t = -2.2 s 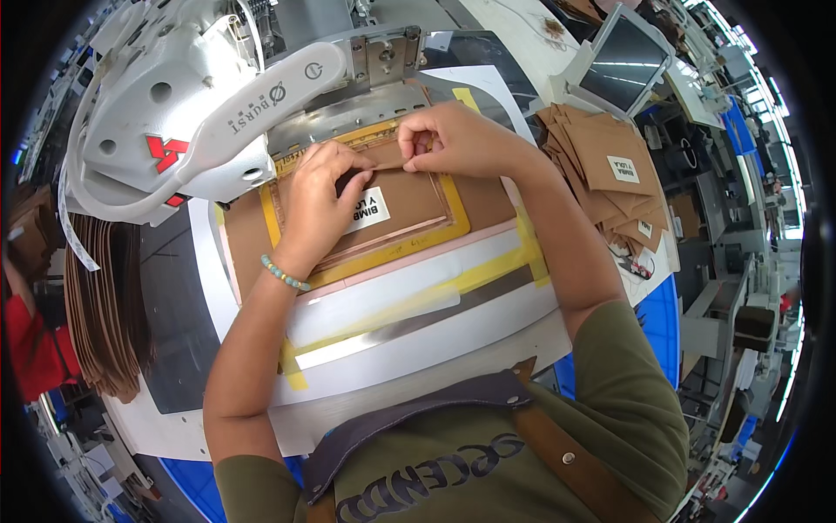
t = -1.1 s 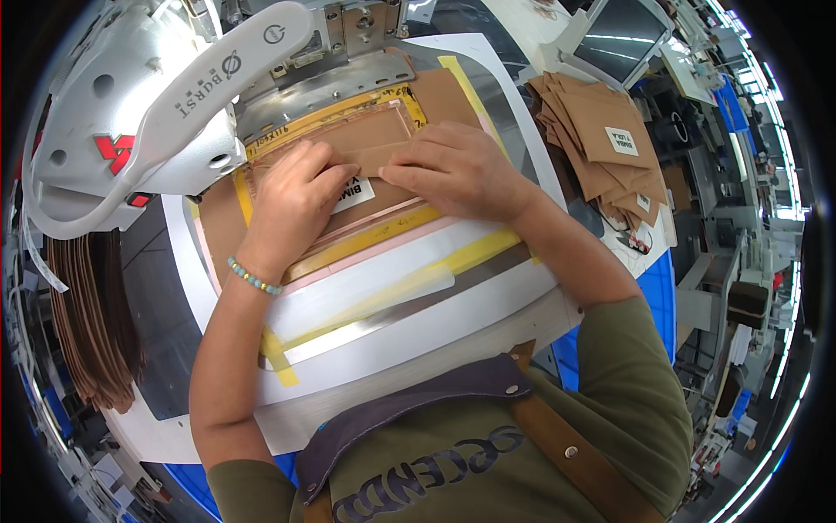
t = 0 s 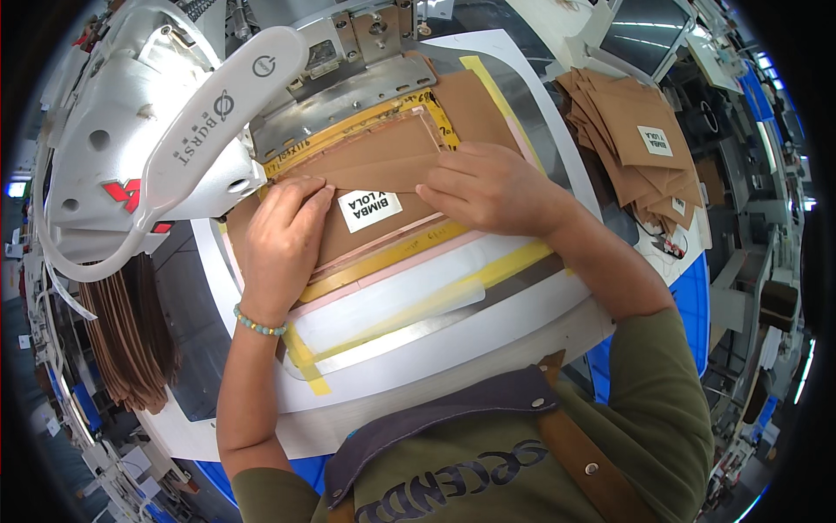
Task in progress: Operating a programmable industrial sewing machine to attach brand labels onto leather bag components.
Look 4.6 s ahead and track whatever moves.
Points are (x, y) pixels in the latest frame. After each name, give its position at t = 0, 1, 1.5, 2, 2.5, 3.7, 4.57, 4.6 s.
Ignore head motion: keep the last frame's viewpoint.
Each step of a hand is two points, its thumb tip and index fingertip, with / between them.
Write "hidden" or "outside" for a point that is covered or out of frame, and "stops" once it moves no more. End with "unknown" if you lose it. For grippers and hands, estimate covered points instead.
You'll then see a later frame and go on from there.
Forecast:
brown pocket piece with white brand label: (366, 199) (375, 184) stops
left hand: (323, 207)/(326, 192) (359, 186)/(359, 150) (396, 197)/(396, 149) (412, 194)/(408, 141) (422, 192)/(414, 140) (427, 191)/(416, 133) (422, 194)/(405, 141) (421, 194)/(403, 141)
right hand: (447, 200)/(428, 192) (416, 124)/(433, 117) (414, 120)/(426, 116) (413, 117)/(424, 113) (447, 148)/(427, 127) (443, 139)/(428, 120) (436, 153)/(427, 130) (436, 154)/(428, 130)

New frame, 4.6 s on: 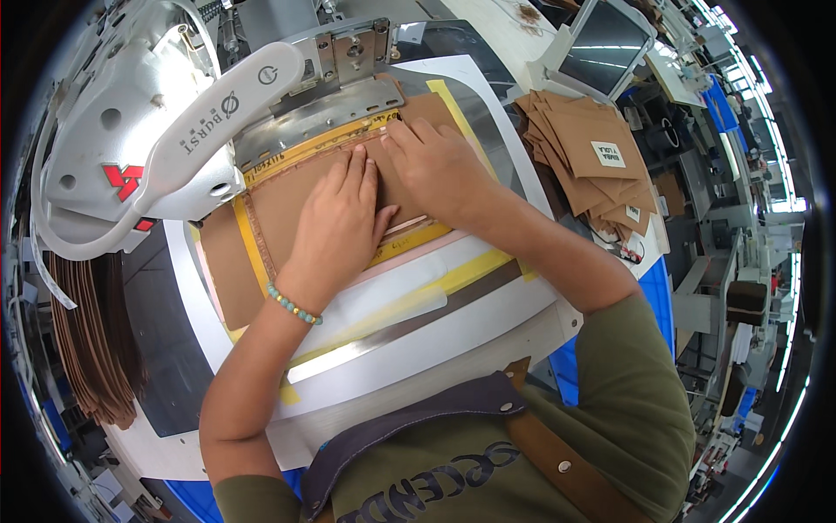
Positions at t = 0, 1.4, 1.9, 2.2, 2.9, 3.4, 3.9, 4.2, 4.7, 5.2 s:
brown pocket piece with white brand label: (337, 199) (340, 194) (338, 194) (335, 196) (312, 204) (277, 226) (247, 241) (232, 246) stops
brown fabric bag panel: (337, 199) (337, 199) (337, 199) (337, 199) (311, 206) (276, 227) (245, 243) (231, 247) stops
left hand: (385, 209)/(370, 159) (370, 227)/(352, 179) (339, 234)/(324, 186) (338, 235)/(318, 185) (338, 230)/(312, 194) (318, 229)/(300, 193) (286, 240)/(272, 208) (270, 246)/(259, 215) (266, 292)/(263, 252) (276, 300)/(270, 254)
right hand: (400, 171)/(393, 149) (409, 175)/(394, 159) (408, 177)/(380, 151) (408, 177)/(380, 151) (381, 189)/(355, 161) (339, 209)/(324, 188) (301, 226)/(291, 206) (285, 232)/(280, 213) (356, 232)/(335, 213) (318, 277)/(278, 273)

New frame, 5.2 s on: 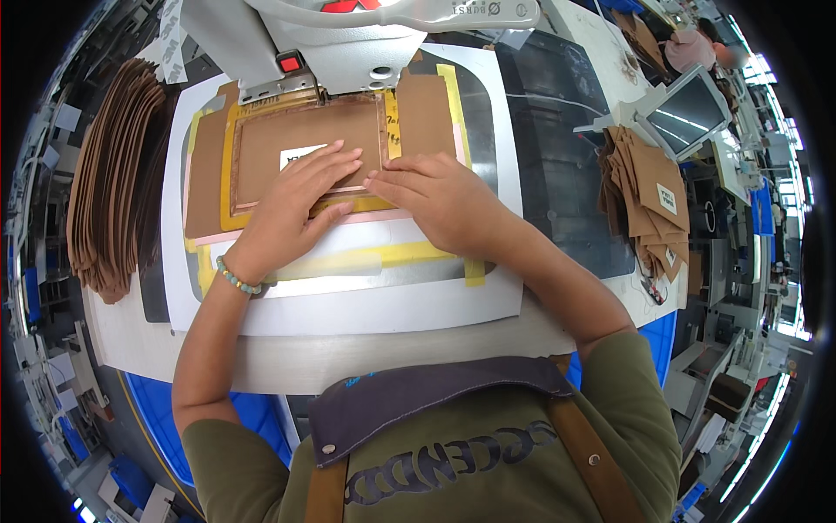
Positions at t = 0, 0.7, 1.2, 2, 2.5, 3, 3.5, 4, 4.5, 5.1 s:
brown pocket piece with white brand label: (307, 153) (307, 152) (308, 153) (306, 129) (313, 107) (313, 101) (304, 102) (304, 102) (304, 102) (255, 115)
brown fabric bag panel: (311, 153) (311, 150) (311, 149) (312, 123) (320, 98) (319, 96) (313, 100) (359, 97) (433, 80) (265, 115)
left hand: (349, 212)/(362, 166) (349, 220)/(359, 180) (352, 199)/(369, 157) (347, 193)/(362, 159) (339, 147)/(356, 127) (275, 115)/(284, 98) (213, 134)/(205, 107) (246, 131)/(244, 98) (321, 107)/(318, 97) (183, 119)/(194, 119)
right hand: (403, 202)/(369, 183) (397, 205)/(371, 185) (398, 214)/(372, 195) (424, 176)/(400, 160) (432, 159)/(418, 147) (428, 164)/(415, 155) (494, 182)/(478, 168) (431, 229)/(420, 220) (412, 239)/(400, 228) (421, 224)/(403, 219)

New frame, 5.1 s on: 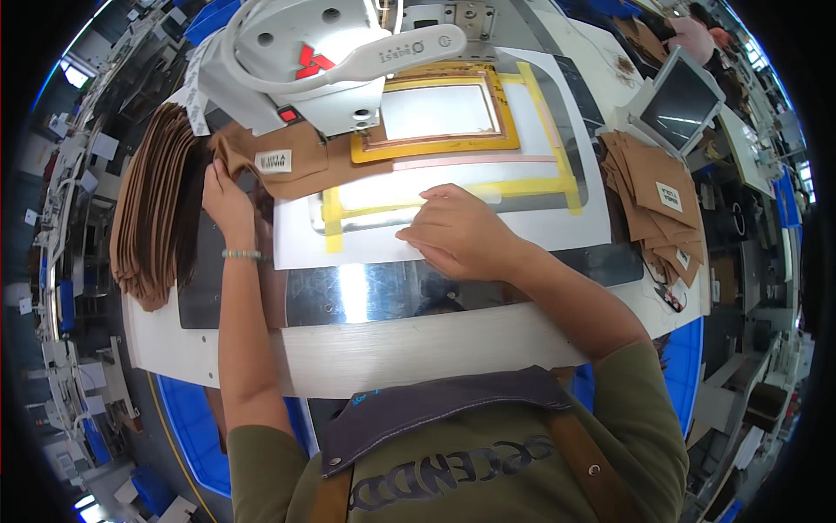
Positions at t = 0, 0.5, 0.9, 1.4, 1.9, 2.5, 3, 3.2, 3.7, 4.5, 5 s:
brown pocket piece with white brand label: (281, 154) (283, 341) (295, 340) (304, 341) (303, 341) (230, 418) (258, 412) (257, 417) hidden hidden hidden
brown fabric bag panel: (287, 154) (269, 329) (269, 336) (275, 336) (271, 343) (227, 413) (252, 405) (247, 409) hidden hidden hidden
translucent plastic strip: (402, 217) (402, 217) (402, 217) (402, 217) (402, 217) (402, 217) (402, 217) (402, 217) (402, 217) (415, 199) (410, 199)
left hand: (216, 158)/(226, 158) (221, 409)/(228, 402) (245, 365)/(206, 348) (255, 371)/(222, 361) (256, 368)/(218, 358) (192, 437)/(193, 433) (256, 429)/(231, 432) (245, 420)/(238, 423) (262, 258)/(258, 235) (375, 208)/(368, 200) (370, 204)/(371, 197)
right hand: (419, 243)/(402, 239) (418, 249)/(400, 245) (295, 287)/(267, 262) (248, 290)/(257, 283) (253, 287)/(264, 283) (286, 239)/(275, 253) (450, 188)/(436, 203) (464, 183)/(448, 195) (476, 209)/(461, 186) (458, 200)/(450, 184) (393, 196)/(391, 190)

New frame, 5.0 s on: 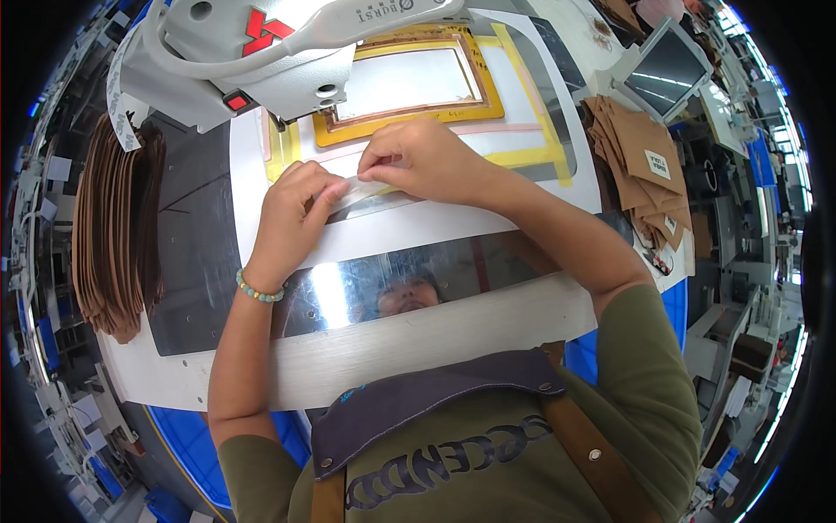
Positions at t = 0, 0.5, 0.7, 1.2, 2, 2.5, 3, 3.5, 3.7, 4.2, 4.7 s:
brown fabric bag panel: hidden hidden hidden hidden hidden hidden hidden (69, 246) (69, 247) (82, 204) (80, 196)
left hand: (341, 190)/(341, 182) (341, 195)/(322, 147) (343, 194)/(319, 148) (340, 187)/(317, 145) (337, 182)/(317, 144) (339, 181)/(319, 142) (345, 181)/(326, 142) (215, 154)/(205, 133) (89, 196)/(86, 187) (78, 219)/(85, 216) (81, 209)/(87, 212)
right hand: (367, 180)/(364, 172) (394, 97)/(391, 102) (379, 111)/(375, 112) (407, 86)/(406, 82) (467, 106)/(462, 100) (472, 74)/(469, 77) (447, 81)/(445, 89) (422, 102)/(401, 93) (466, 95)/(447, 91) (463, 96)/(448, 95) (458, 101)/(443, 100)

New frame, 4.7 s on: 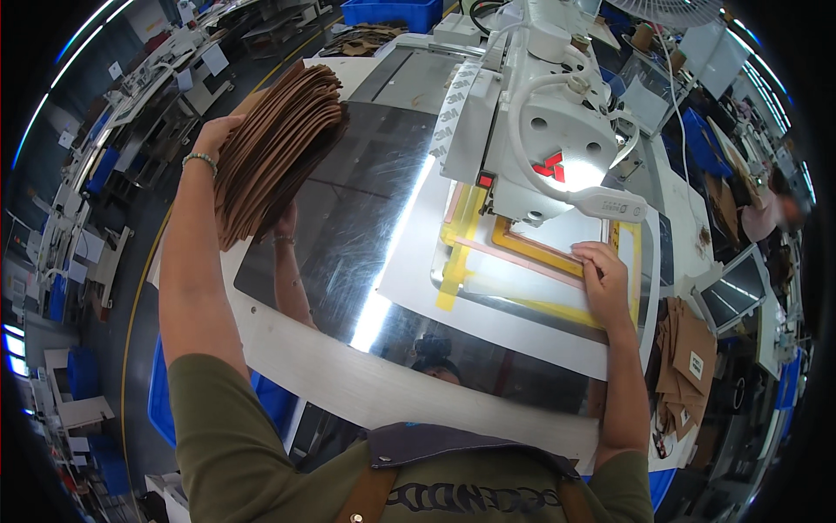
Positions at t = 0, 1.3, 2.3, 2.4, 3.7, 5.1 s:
brown fabric bag panel: (255, 105) (369, 222) (579, 236) (579, 235) (569, 232) (625, 283)
left hand: (243, 114)/(244, 121) (257, 283)/(261, 275) (435, 247)/(458, 222) (433, 249)/(457, 222) (441, 264)/(458, 226) (457, 333)/(522, 337)
right hand: (587, 261)/(578, 254) (456, 268)/(459, 268) (610, 315)/(620, 294) (608, 316)/(619, 294) (614, 319)/(619, 295) (691, 350)/(697, 354)

